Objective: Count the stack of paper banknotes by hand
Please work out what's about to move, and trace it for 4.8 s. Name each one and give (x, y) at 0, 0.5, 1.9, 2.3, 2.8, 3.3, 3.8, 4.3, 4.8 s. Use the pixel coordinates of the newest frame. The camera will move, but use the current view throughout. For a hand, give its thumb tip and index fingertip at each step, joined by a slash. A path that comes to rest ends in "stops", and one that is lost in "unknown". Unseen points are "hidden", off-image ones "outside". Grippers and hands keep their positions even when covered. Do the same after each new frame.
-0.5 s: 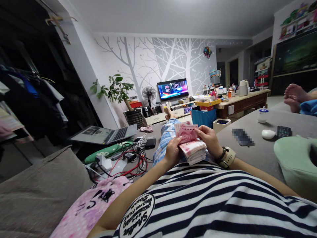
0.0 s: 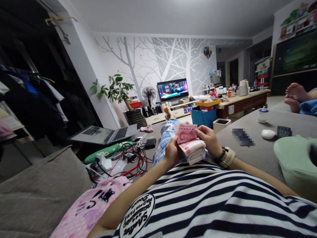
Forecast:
left hand: (179, 135)/(186, 134) (179, 139)/(183, 140) (180, 136)/(184, 135) (180, 137)/(184, 137) (181, 137)/(185, 136) (183, 137)/(186, 135) (187, 138)/(190, 136) (183, 135)/(189, 137) unknown

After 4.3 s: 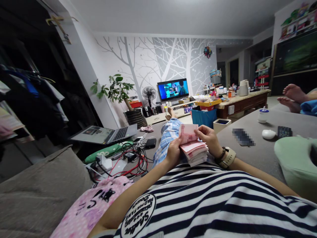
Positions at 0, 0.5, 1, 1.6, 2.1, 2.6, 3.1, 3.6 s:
stack of pink banknotes: (193, 146) (191, 144) (191, 144) (190, 143) (190, 143) (194, 144) (193, 145) (186, 142)
right hand: (195, 131)/(198, 135) (195, 132)/(198, 136) (195, 131)/(197, 134) (197, 130)/(198, 134) (197, 129)/(199, 133) (197, 128)/(198, 131) (196, 129)/(199, 131) (194, 142)/(187, 134)

